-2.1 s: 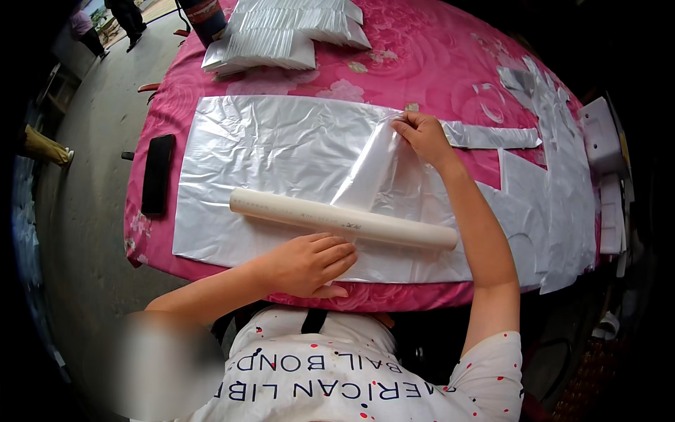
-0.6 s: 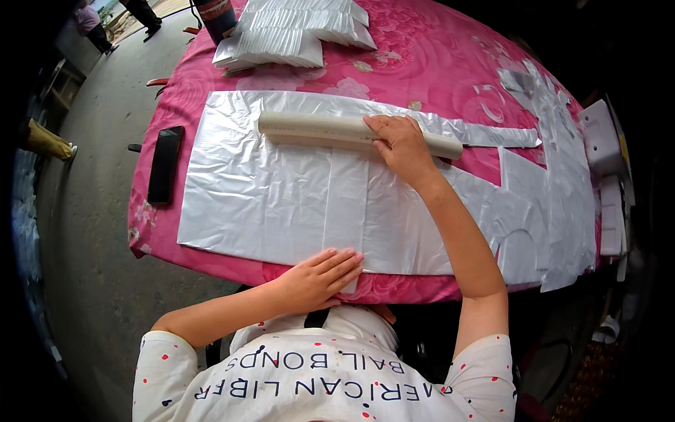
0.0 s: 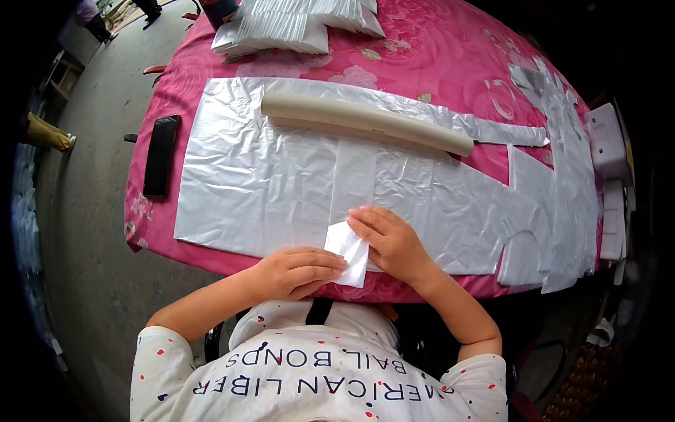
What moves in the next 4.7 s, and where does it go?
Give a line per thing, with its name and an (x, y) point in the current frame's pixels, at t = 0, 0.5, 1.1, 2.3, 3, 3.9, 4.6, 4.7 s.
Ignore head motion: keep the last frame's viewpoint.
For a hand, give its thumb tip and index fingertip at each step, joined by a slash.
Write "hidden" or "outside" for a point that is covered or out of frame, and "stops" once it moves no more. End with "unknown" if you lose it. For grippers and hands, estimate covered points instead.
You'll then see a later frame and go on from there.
translucent white plastic bag: (351, 216) (356, 217) (358, 181) (352, 193) (353, 183) (345, 185) (289, 248) (326, 166)
left hand: (327, 284)/(335, 276) (336, 277)/(341, 201) (354, 235)/(351, 190) (329, 224)/(337, 197) (366, 215)/(363, 172) (319, 283)/(329, 271) (272, 277)/(274, 257) (264, 264)/(260, 233)
right hand: (369, 240)/(351, 222) (367, 217)/(361, 209) (369, 201)/(379, 184) (372, 218)/(370, 210) (364, 188)/(371, 203) (330, 189)/(340, 153) (299, 255)/(303, 251) (345, 166)/(344, 165)

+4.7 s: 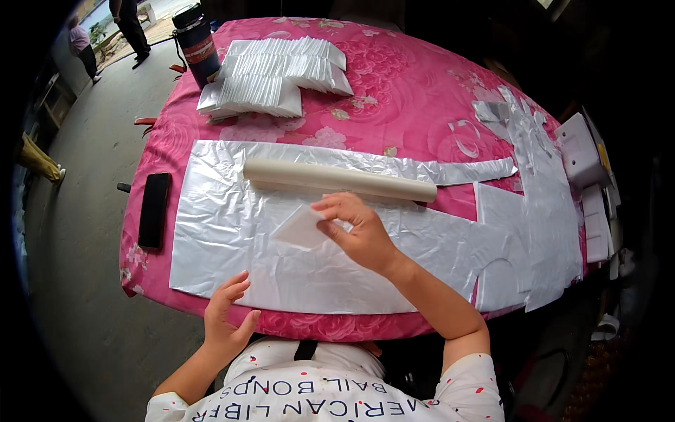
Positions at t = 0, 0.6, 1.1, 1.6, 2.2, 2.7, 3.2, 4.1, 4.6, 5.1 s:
white plastic pipe: (342, 178) (342, 178) (330, 230) (386, 247) (395, 253) (392, 254) (393, 255) (398, 260) stops
translucent white plastic bag: (302, 228) (402, 128) stops
translucent white plastic bag: (290, 253) (290, 253) (290, 253) (290, 253) (351, 236) (318, 225) (315, 227) (319, 225) (329, 228) (324, 227)
left hand: (253, 312)/(248, 285) (280, 308)/(281, 287) (354, 282)/(346, 233) (399, 300)/(393, 247) (405, 304)/(412, 255) (273, 251)/(273, 251) (250, 231)/(264, 216) (378, 271)/(380, 238) (381, 274)/(382, 239) (382, 275)/(383, 241)
right hand: (319, 225)/(319, 223) (392, 143)/(400, 132) (375, 282)/(374, 252) (493, 255)/(499, 239) (500, 270)/(508, 271) (398, 330)/(413, 318) (380, 339)/(392, 333) (411, 170)/(393, 184) (530, 166)/(527, 150) (574, 112)/(569, 93)

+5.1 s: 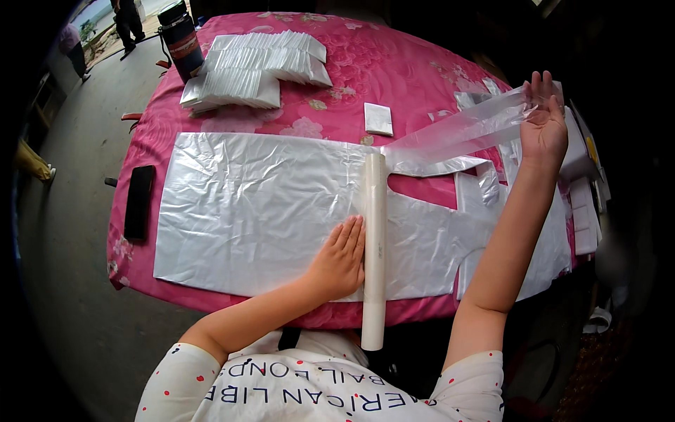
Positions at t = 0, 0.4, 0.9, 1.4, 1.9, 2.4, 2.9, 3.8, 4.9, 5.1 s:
white plastic pipe: (376, 248) (376, 248) (376, 248) (376, 247) (374, 244) (352, 248) (247, 230) (224, 217) (262, 281) (262, 280)
translucent white plastic bag: (301, 213) (300, 213) (301, 216) (298, 216) (296, 218) (289, 225) (258, 217) (256, 178) (277, 259) (277, 258)
left hand: (361, 262)/(361, 227) (361, 259)/(360, 227) (358, 252)/(351, 208) (230, 204)/(228, 192) (260, 186)/(263, 164) (311, 152)/(323, 160) (151, 268)/(170, 254) (189, 331)/(241, 308) (226, 341)/(256, 347) (222, 339)/(255, 347)
right hand: (554, 97)/(549, 79) (525, 153)/(523, 148) (486, 129)/(484, 102) (367, 236)/(380, 184) (370, 279)/(372, 246) (333, 285)/(325, 243) (260, 250)/(245, 218) (205, 193)/(198, 172) (342, 181)/(336, 182) (318, 193)/(316, 197)

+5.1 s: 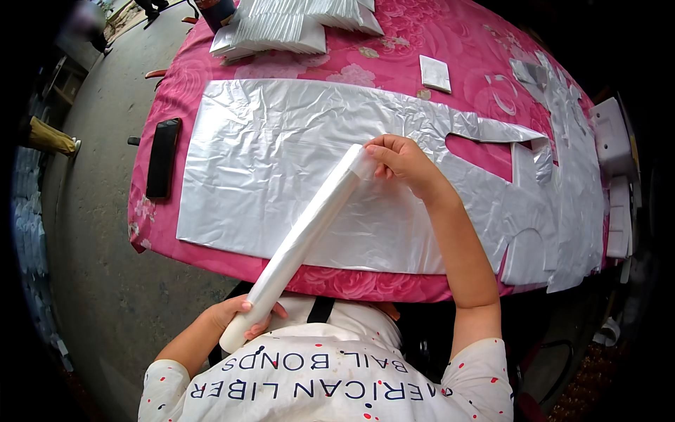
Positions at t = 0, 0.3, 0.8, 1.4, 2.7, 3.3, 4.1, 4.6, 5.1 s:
white plastic pipe: (296, 243) (299, 244) (307, 302) (362, 204) (372, 160) (380, 125) stops
translucent white plastic bag: (313, 218) (316, 219) (420, 181) (377, 181) (366, 205) (359, 227) (367, 191) (368, 188) (368, 200)
left hand: (248, 308)/(283, 316) (246, 311)/(278, 317) (243, 336)/(256, 325) (345, 295)/(366, 247) (353, 290)/(379, 272) (334, 299)/(355, 285) (354, 230)/(349, 180) (362, 238)/(365, 194) (352, 241)/(370, 223)
right hand: (368, 149)/(364, 153) (367, 163)/(369, 168) (478, 129)/(477, 132) (413, 119)/(413, 118) (400, 174)/(389, 146) (385, 262)/(360, 240) (381, 204)/(383, 214) (384, 210)/(395, 179) (389, 216)/(376, 205)

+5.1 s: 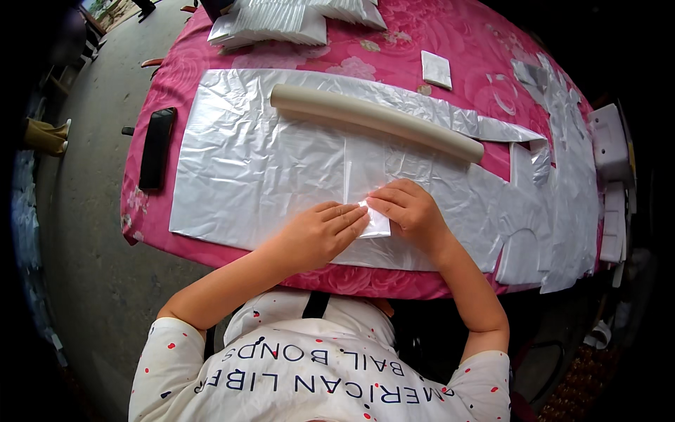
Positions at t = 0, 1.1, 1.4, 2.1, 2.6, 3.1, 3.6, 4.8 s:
white plastic pipe: (380, 118) (380, 118) (380, 118) (380, 118) (380, 118) (380, 118) (382, 174) (421, 195)
translucent white plastic bag: (367, 195) (363, 189) (366, 187) (278, 279) (433, 94) (445, 71) stops
translucent white plastic bag: (295, 169) (295, 169) (295, 169) (295, 169) (295, 169) (295, 169) (295, 169) (339, 168)
left hand: (348, 236)/(367, 218) (364, 214)/(364, 163) (380, 231)/(364, 167) (277, 295)/(287, 259) (291, 272)/(295, 229) (310, 265)/(320, 233) (379, 237)/(389, 181) (423, 263)/(428, 226)
right hand: (385, 212)/(373, 200) (374, 197)/(381, 207) (373, 206)/(381, 206) (340, 272)/(339, 248) (447, 111)/(455, 105) (449, 94)/(450, 77) (416, 247)/(420, 213) (535, 130)/(536, 132)

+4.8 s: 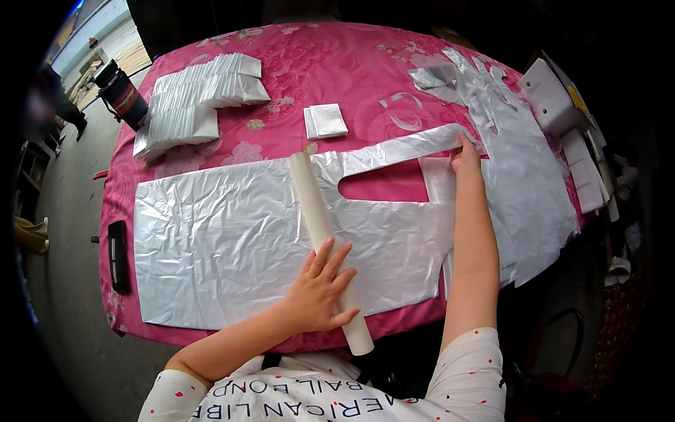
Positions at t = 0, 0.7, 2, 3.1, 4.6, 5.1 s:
white plastic pipe: (327, 251) (336, 248) (336, 261) (341, 262) stops
left hand: (355, 310)/(351, 274) (358, 309)/(355, 278) (221, 272)/(223, 269) (330, 276)/(326, 239) (321, 261)/(318, 229) (298, 171)/(316, 181)
right hand: (459, 131)/(462, 131) (395, 257)/(401, 227) (337, 343)/(349, 326) (331, 226)/(350, 245) (197, 289)/(186, 250) (351, 277)/(346, 243)

